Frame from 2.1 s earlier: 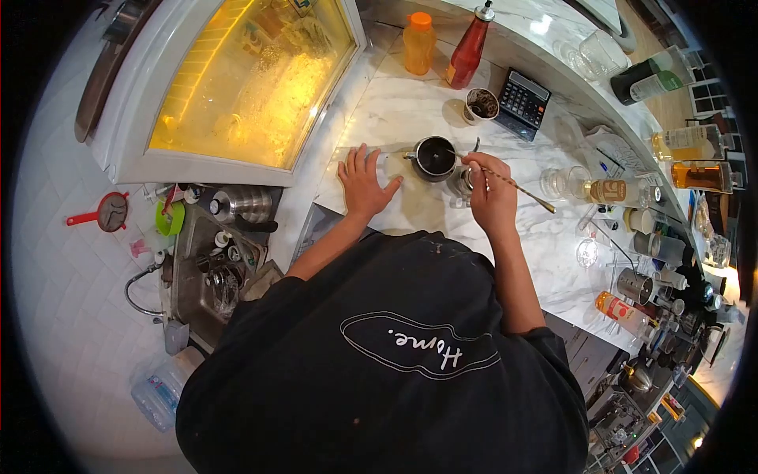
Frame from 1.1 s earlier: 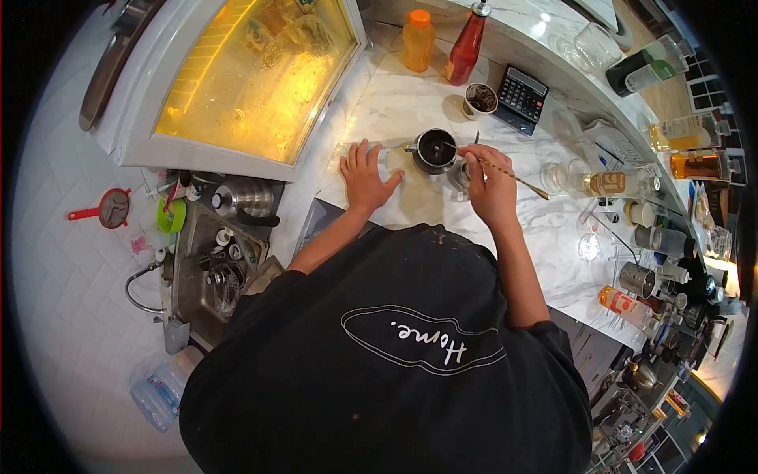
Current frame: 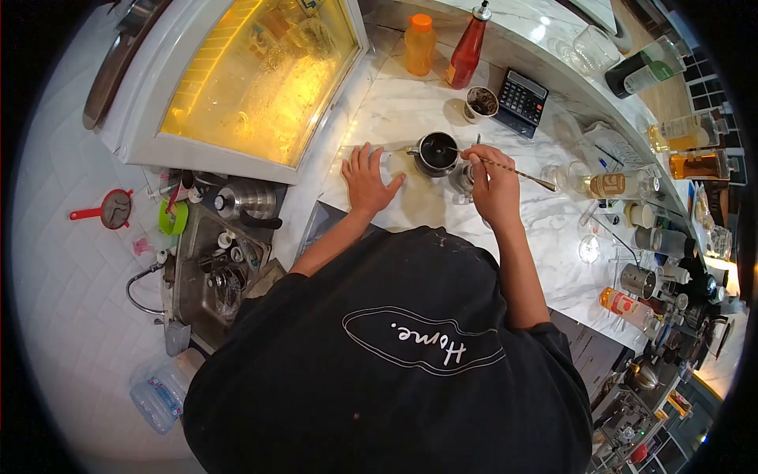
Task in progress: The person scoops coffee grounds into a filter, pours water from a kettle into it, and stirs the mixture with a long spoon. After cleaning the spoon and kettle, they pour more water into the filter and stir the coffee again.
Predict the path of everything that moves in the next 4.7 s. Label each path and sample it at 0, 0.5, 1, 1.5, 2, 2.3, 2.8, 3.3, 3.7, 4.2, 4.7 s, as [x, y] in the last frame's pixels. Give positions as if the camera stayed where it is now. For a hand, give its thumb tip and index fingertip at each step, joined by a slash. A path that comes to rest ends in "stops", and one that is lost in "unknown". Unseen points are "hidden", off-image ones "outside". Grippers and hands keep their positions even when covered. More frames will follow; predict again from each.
long twisted metal bar spoon: [502, 166] [496, 169] [502, 159] [499, 161] [501, 165] [493, 167] [491, 174] [497, 170] [499, 179] [506, 183] [497, 190]
left hand: [401, 177]/[380, 149] [402, 176]/[380, 148] [401, 177]/[379, 148] [403, 176]/[380, 148] [401, 176]/[379, 148] [402, 177]/[380, 148] [400, 178]/[378, 147] [401, 176]/[379, 146] [401, 177]/[378, 144] [417, 155]/[411, 153] [417, 155]/[410, 162]
right hand: [471, 159]/[467, 156] [465, 162]/[460, 158] [471, 153]/[468, 150] [467, 157]/[463, 156] [470, 157]/[465, 155] [463, 158]/[462, 153] [458, 163]/[454, 158] [468, 155]/[461, 158] [466, 165]/[460, 161] [478, 164]/[469, 159] [471, 178]/[468, 173]

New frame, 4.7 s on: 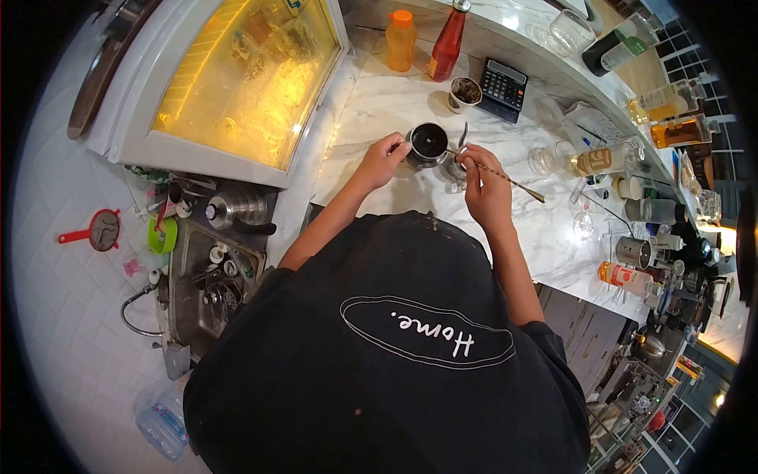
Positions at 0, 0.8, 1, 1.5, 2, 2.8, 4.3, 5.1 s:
long twisted metal bar spoon: [493, 171] [489, 167] [493, 166] [486, 163] [495, 163] [494, 164] [477, 154] [472, 156]
right hand: [466, 161]/[463, 157] [461, 164]/[456, 159] [466, 162]/[462, 158] [458, 161]/[453, 155] [468, 156]/[463, 152] [467, 158]/[464, 154] [447, 150]/[445, 143] [444, 151]/[440, 145]

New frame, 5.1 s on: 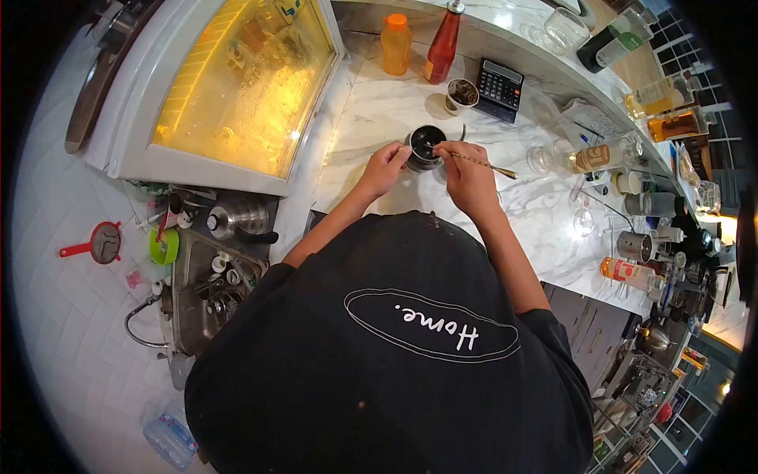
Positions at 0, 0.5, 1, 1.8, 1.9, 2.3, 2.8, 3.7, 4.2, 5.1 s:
long twisted metal bar spoon: [471, 159] [466, 166] [475, 155] [478, 147] [485, 145] [482, 143] [487, 146] [486, 146] [489, 150] [493, 147]
right hand: [443, 155]/[439, 149] [441, 157]/[437, 150] [450, 151]/[446, 145] [451, 143]/[445, 143] [455, 143]/[453, 143] [451, 143]/[448, 142] [457, 142]/[452, 145] [457, 143]/[452, 141] [462, 144]/[455, 144] [465, 143]/[457, 147]

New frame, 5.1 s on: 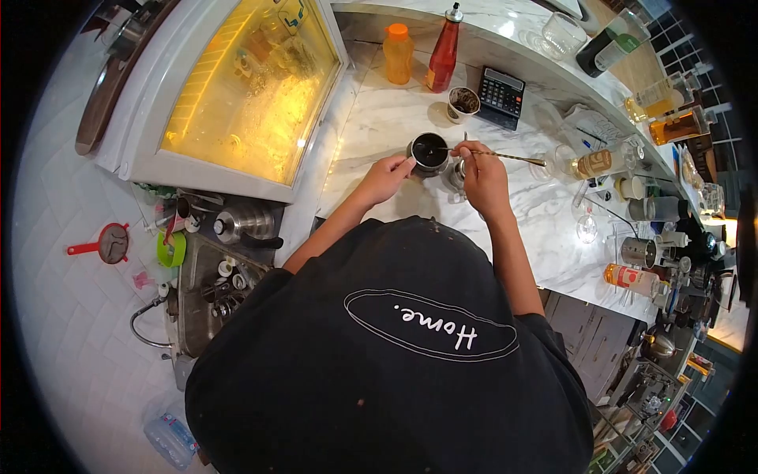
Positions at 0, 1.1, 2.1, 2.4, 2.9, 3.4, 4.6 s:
long twisted metal bar spoon: [491, 154] [481, 161] [482, 170] [481, 173] [482, 170] [482, 171] [487, 160]
right hand: [464, 150]/[457, 154] [456, 154]/[450, 151] [456, 158]/[450, 157] [455, 163]/[450, 158] [455, 161]/[451, 155] [456, 162]/[451, 158] [462, 154]/[458, 152]

